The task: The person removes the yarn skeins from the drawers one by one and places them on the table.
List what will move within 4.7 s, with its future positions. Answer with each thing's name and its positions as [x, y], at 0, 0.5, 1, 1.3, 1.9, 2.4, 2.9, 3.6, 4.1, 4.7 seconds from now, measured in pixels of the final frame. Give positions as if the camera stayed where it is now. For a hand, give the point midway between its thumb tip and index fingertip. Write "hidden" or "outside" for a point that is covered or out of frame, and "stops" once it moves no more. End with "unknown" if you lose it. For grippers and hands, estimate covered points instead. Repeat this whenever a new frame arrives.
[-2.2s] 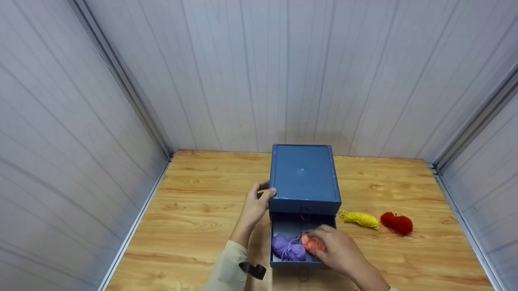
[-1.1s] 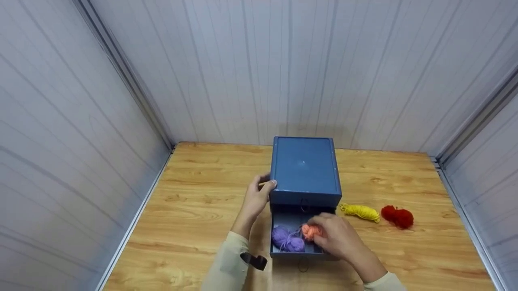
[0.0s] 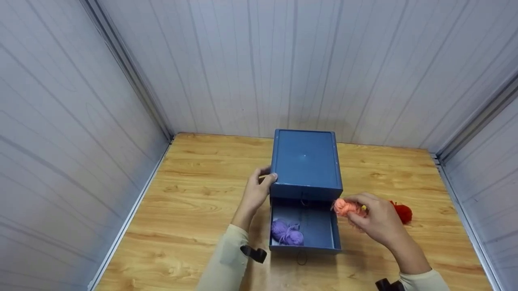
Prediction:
orange yarn skein: [346, 209] [355, 210] [353, 213] [350, 220] [351, 221] [360, 223] stops
right hand: [344, 207] [355, 210] [351, 216] [349, 219] [350, 217] [347, 214] [334, 210] [309, 219] [296, 225] [288, 229]

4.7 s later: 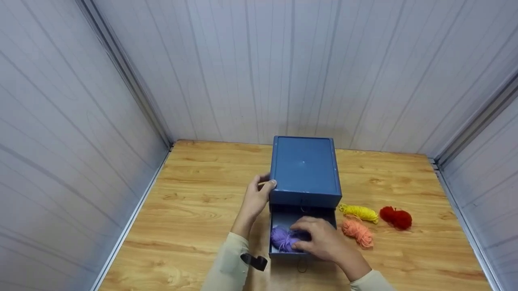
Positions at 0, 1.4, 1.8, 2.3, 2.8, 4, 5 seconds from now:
purple yarn skein: [285, 239] [292, 238] [304, 232] [323, 226] [347, 224] [386, 234] [387, 232]
right hand: [287, 236] [296, 234] [309, 231] [330, 224] [352, 223] [392, 234] [382, 226]

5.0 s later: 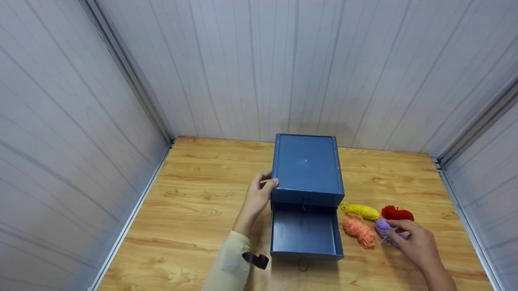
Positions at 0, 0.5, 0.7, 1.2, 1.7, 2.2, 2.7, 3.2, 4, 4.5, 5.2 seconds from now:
blue drawer: [306, 233] [306, 233] [306, 233] [306, 233] [306, 233] [306, 233] [306, 232] [306, 229] [305, 218] [304, 213] [305, 209]
right hand: [384, 225] [361, 229] [351, 231] [327, 243] [310, 262] [303, 269] [301, 269] [302, 260] [300, 236] [300, 223] [305, 217]

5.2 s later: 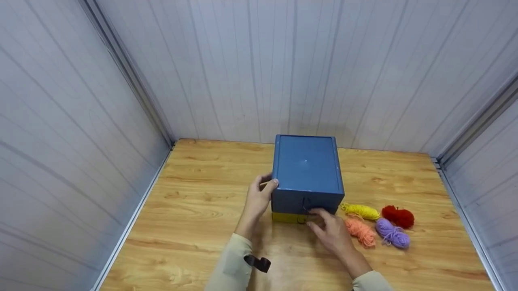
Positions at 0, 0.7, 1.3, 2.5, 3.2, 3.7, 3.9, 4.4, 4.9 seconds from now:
yellow drawer: [296, 218] [296, 218] [300, 218] [302, 232] [304, 239] stops
right hand: [305, 218] [299, 228] [300, 227] [300, 256] [302, 275] [308, 270] [312, 263] [313, 247] [311, 244]

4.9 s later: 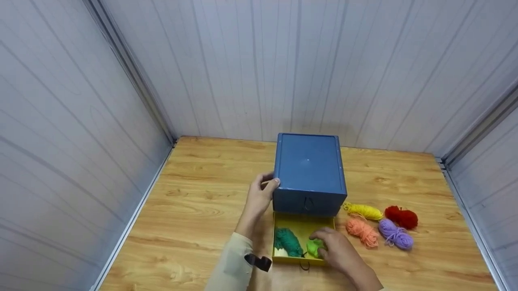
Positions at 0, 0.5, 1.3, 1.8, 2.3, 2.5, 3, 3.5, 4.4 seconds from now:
lime green yarn ball: [315, 247] [312, 249] [319, 240] [331, 237] [346, 238] [350, 244] [356, 250] stops
right hand: [312, 244] [308, 247] [311, 239] [321, 235] [337, 236] [342, 241] [348, 248] [349, 245] [330, 237]

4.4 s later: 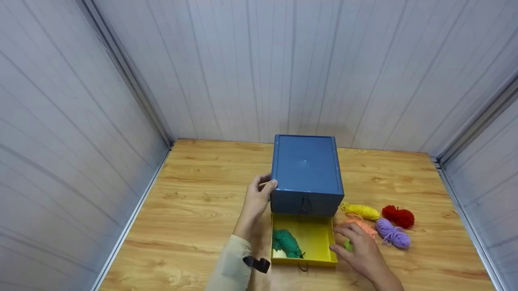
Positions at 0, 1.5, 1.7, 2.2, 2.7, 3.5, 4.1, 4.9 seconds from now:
teal yarn skein: [287, 243] [287, 243] [285, 242] [284, 241] [286, 240] [293, 240] [313, 237] [343, 234]
right hand: [328, 238] [289, 243] [286, 244] [285, 240] [282, 239] [294, 236] [314, 234] [345, 232]

